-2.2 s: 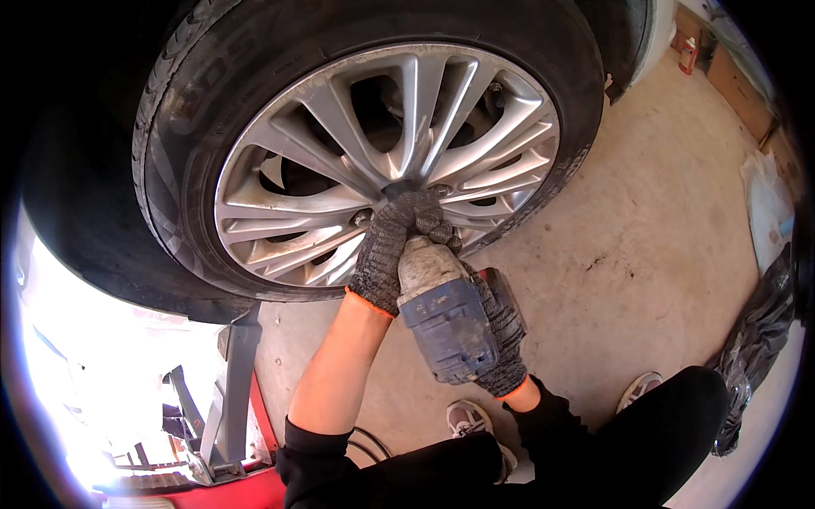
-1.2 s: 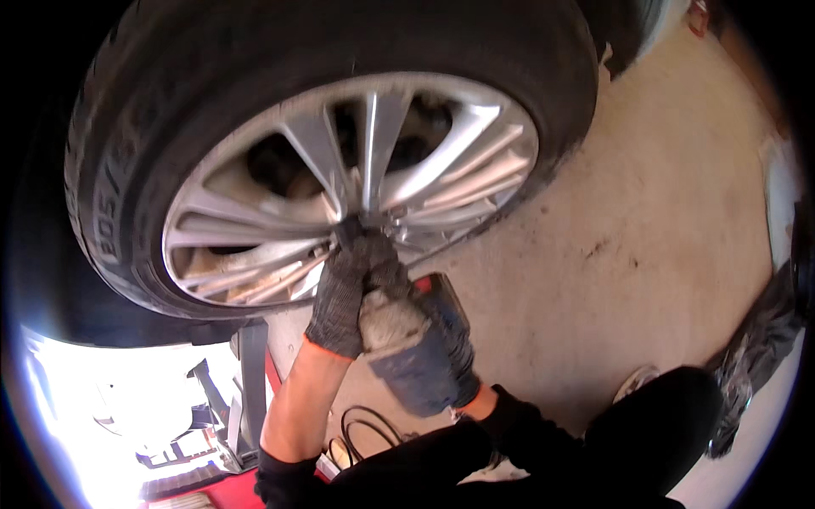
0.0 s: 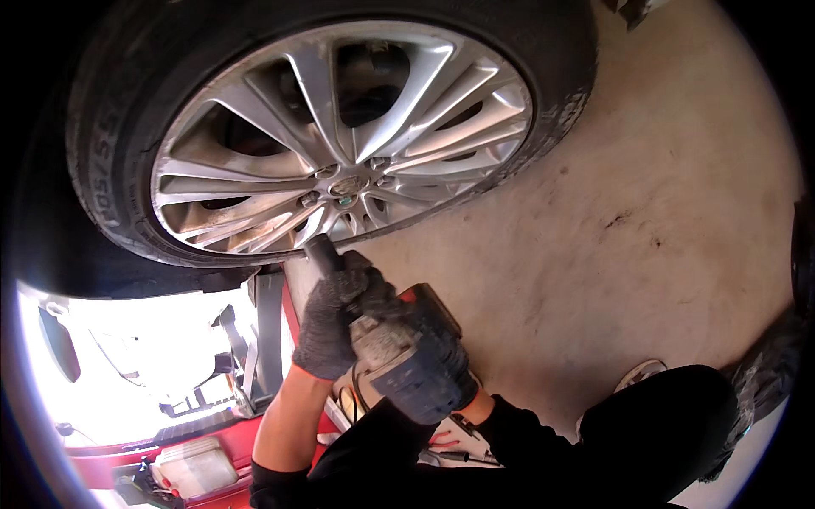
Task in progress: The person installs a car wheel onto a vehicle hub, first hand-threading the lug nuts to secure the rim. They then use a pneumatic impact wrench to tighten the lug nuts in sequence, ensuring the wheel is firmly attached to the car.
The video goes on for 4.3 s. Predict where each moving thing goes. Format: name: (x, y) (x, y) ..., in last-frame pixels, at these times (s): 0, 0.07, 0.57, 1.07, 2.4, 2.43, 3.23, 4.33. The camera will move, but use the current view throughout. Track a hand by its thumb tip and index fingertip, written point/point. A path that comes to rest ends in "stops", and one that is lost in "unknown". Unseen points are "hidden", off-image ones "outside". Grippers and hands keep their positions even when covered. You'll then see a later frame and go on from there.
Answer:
blue and gray cordless impact wrench: (407, 363) (416, 352) (457, 328) (441, 344) (450, 285) (450, 284) (416, 291) (419, 284)
black impact socket: (326, 258) (336, 252) (375, 255) (355, 237) (390, 179) (389, 178) (375, 173) (379, 171)
left hand: (353, 279)/(359, 276) (356, 273)/(378, 263) (339, 224)/(369, 204) (387, 257)/(406, 242) (410, 190)/(430, 193) (407, 189)/(427, 192) (394, 181)/(411, 173) (401, 179)/(410, 174)
right hand: (402, 352)/(398, 325) (416, 340)/(413, 316) (458, 312)/(453, 276) (437, 335)/(431, 299) (444, 285)/(450, 247) (439, 290)/(446, 249) (438, 286)/(420, 262) (431, 279)/(439, 243)

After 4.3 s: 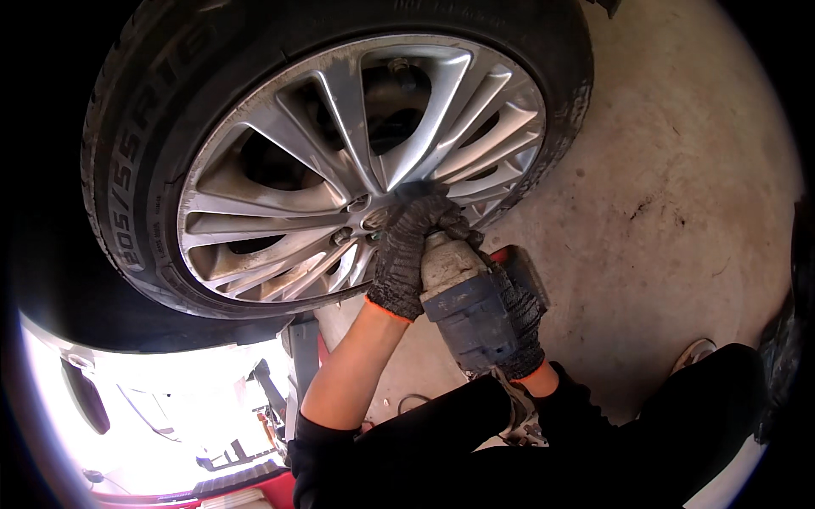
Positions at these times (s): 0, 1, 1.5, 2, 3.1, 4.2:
blue and gray cordless impact wrench: (465, 308) (470, 372) (437, 345) (413, 343) (420, 338) (414, 333)
black impact socket: (410, 199) (419, 257) (370, 228) (362, 217) stops
left hand: (433, 204)/(441, 198) (440, 265)/(457, 260) (393, 235)/(410, 237) (366, 223)/(378, 236) (362, 225)/(378, 237) (354, 221)/(371, 224)
right hand: (474, 302)/(475, 266) (478, 336)/(482, 296) (439, 360)/(450, 309) (420, 346)/(434, 286) (423, 349)/(432, 295) (434, 320)/(440, 264)

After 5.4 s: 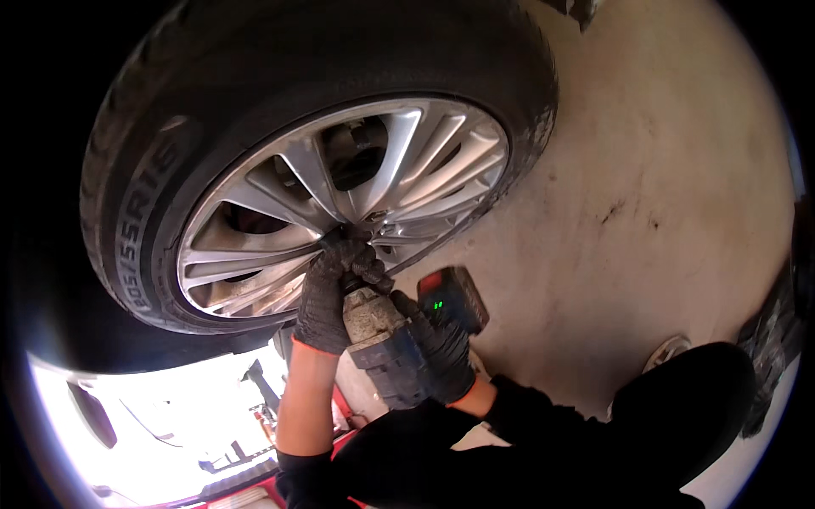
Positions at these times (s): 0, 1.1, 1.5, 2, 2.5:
blue and gray cordless impact wrench: (386, 350) (484, 297) (473, 315) (453, 329) (414, 337)
black impact socket: (337, 243) (337, 238) (339, 238) (353, 266) (342, 242)
right hand: (400, 341)/(403, 296) (520, 277)/(486, 270) (503, 291)/(473, 281) (465, 308)/(454, 284) (435, 319)/(438, 290)

